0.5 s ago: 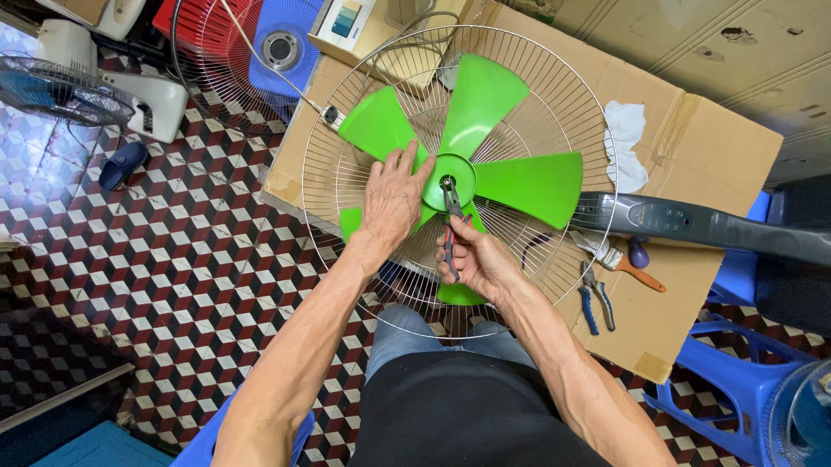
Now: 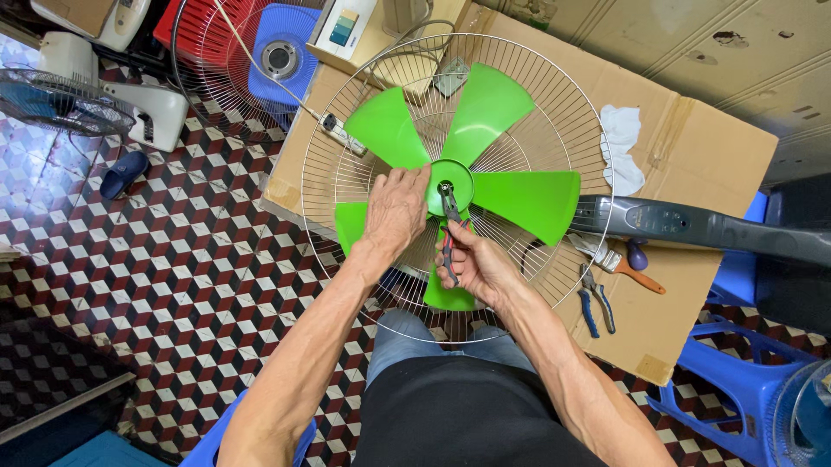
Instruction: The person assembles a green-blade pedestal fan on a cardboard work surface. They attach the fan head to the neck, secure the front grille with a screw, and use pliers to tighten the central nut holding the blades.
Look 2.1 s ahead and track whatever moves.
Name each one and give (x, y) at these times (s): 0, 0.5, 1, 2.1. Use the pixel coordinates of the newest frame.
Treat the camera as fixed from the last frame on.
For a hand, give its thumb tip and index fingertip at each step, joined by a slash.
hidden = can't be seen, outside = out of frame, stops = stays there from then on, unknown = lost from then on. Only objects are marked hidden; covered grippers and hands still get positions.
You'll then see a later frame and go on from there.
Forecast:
left hand: (421, 203)/(425, 165) (419, 195)/(423, 152) (409, 214)/(406, 179) (453, 189)/(450, 181)

